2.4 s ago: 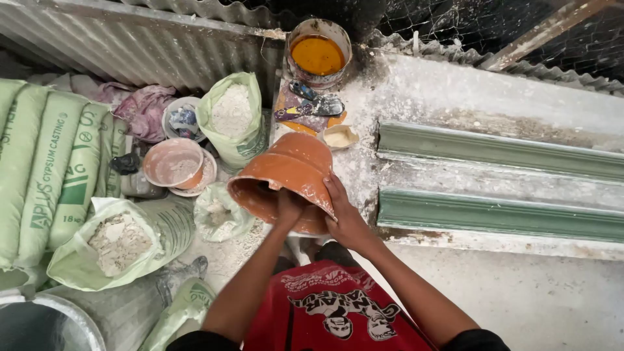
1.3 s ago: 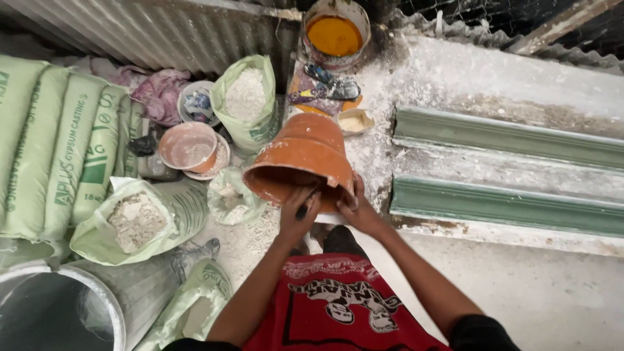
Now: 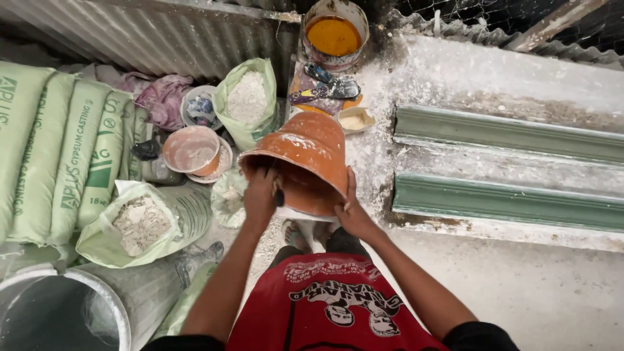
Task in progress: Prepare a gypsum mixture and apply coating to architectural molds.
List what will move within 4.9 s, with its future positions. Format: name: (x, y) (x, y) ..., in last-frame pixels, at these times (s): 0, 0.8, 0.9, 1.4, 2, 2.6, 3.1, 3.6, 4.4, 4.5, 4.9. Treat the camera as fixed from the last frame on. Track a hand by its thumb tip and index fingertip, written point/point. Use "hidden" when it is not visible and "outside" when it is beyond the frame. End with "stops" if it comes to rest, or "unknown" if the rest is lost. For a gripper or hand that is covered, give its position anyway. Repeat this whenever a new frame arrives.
orange plastic bucket: (297, 164) (302, 167) (303, 164) (293, 167) (294, 192) (290, 189) (288, 193) (283, 182) (290, 182) (289, 189) (286, 186)
wooden-handled paintbrush: (277, 192) (296, 187) (298, 186) (296, 197) (304, 183) (320, 199) (297, 179) (318, 196) (266, 183) (278, 192) (299, 202)
left hand: (283, 187)/(281, 172) (323, 190)/(321, 195) (304, 192)/(305, 191) (332, 204)/(323, 195) (318, 201)/(317, 197) (307, 187)/(305, 187) (313, 190)/(308, 185) (315, 203)/(314, 198) (261, 170)/(261, 152) (275, 199)/(264, 180) (321, 187)/(315, 183)
right hand: (340, 203)/(352, 164) (343, 206)/(349, 160) (346, 207)/(353, 163) (333, 192)/(343, 160) (328, 174)/(313, 152) (298, 155)/(282, 144) (291, 158)/(277, 143) (286, 143)/(275, 133) (296, 144)/(282, 135) (303, 149)/(288, 140) (302, 151)/(288, 141)

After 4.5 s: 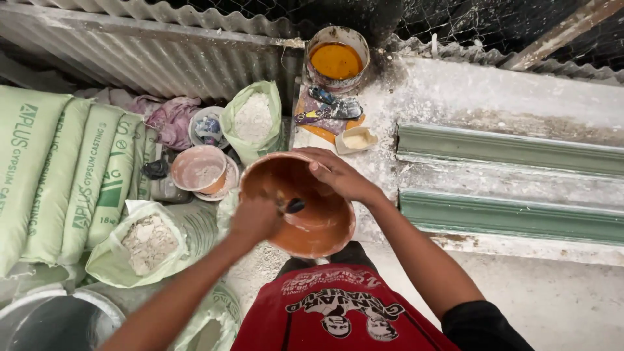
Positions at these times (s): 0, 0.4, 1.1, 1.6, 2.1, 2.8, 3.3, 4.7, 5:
orange plastic bucket: (296, 204) (294, 201) (295, 206) (306, 201) (321, 189) (347, 186) (338, 190) (485, 314) outside
wooden-handled paintbrush: (285, 207) (305, 216) (314, 208) (284, 192) (314, 163) (335, 53) (352, 44) (467, 86) hidden
left hand: (282, 214)/(271, 195) (327, 201)/(321, 197) (303, 197)/(301, 199) (280, 182)/(289, 165) (336, 174)/(325, 173) (338, 57)/(333, 56) (346, 57)/(338, 54) (482, 273)/(496, 260) outside/(623, 350)
right hand: (309, 165)/(294, 157) (309, 166)/(295, 158) (293, 168)/(280, 159) (313, 158)/(298, 153) (351, 143)/(332, 137) (381, 176)/(372, 151) (376, 177)/(367, 156) outside/(508, 334) outside

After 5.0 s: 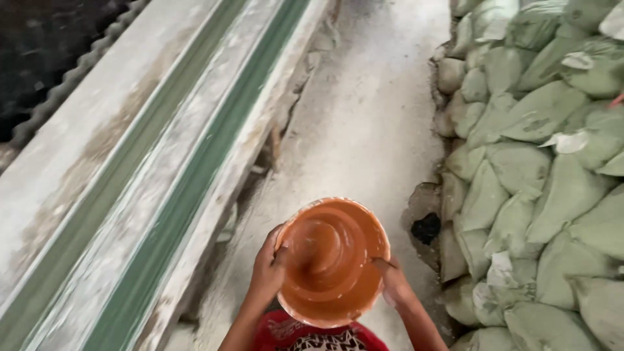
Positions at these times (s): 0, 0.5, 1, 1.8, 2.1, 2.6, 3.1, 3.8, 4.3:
orange plastic bucket: (331, 261) (392, 150) (444, 66) outside outside outside outside outside outside
left hand: (285, 246)/(287, 223) (358, 123)/(366, 105) (437, 19)/(443, 11) outside outside outside outside outside outside
right hand: (374, 262)/(368, 251) (425, 159)/(429, 143) (474, 79)/(475, 73) outside outside outside outside outside outside

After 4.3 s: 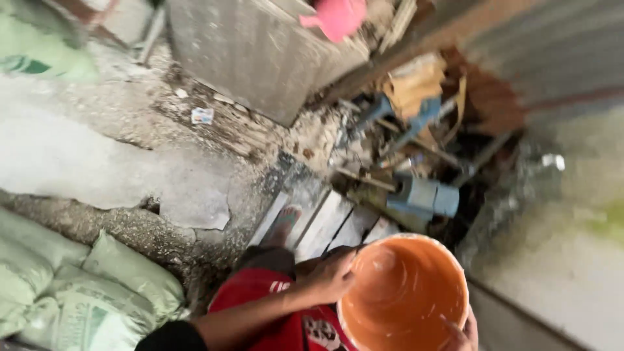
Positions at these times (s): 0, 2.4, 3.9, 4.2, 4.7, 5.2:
orange plastic bucket: (403, 294) (231, 171) stops
pink water dipper: (338, 16) hidden (320, 132) (322, 130) stops
left hand: (348, 272)/(362, 254) (282, 135)/(281, 122) (316, 149)/(313, 152) (316, 146)/(314, 149) stops
right hand: (444, 319)/(453, 295) (344, 139)/(341, 128) (337, 133)/(340, 130) stops

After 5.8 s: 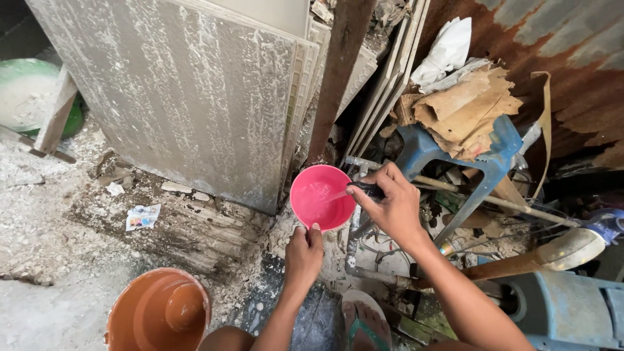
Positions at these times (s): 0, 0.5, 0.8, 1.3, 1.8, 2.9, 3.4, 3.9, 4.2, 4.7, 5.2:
black tap handle: (366, 188) (367, 188) (368, 188) (368, 189) (368, 188) (364, 177) stops
right hand: (350, 191)/(365, 182) (353, 191)/(368, 183) (352, 191)/(369, 183) (352, 191)/(370, 184) (353, 187)/(371, 184) (379, 176)/(362, 172) stops

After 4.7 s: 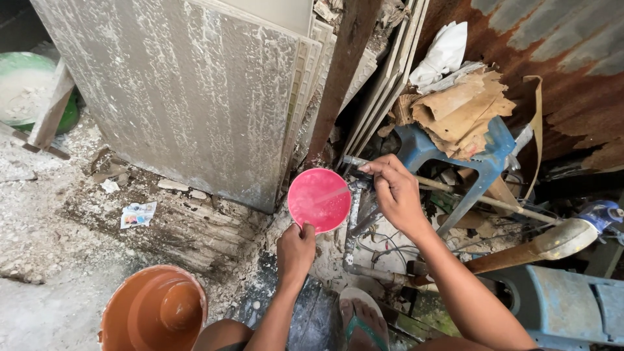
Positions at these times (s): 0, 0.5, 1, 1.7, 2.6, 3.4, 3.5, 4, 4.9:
pink water dipper: (319, 200) (320, 200) (327, 200) (322, 206) (153, 321) (131, 337) (120, 336) (208, 230) (320, 198)
left hand: (315, 229)/(316, 245) (317, 231)/(317, 246) (320, 229)/(321, 243) (312, 235)/(314, 250) (169, 342)/(177, 348) (165, 350)/outside outside (216, 275)/(210, 276) (323, 234)/(317, 240)
right hand: (382, 176)/(363, 171) (381, 175)/(363, 171) (381, 176)/(363, 174) (391, 189)/(381, 201) (216, 304)/(204, 300) (212, 307)/(206, 301) (217, 302)/(212, 294) (317, 233)/(301, 217) (358, 182)/(357, 171)

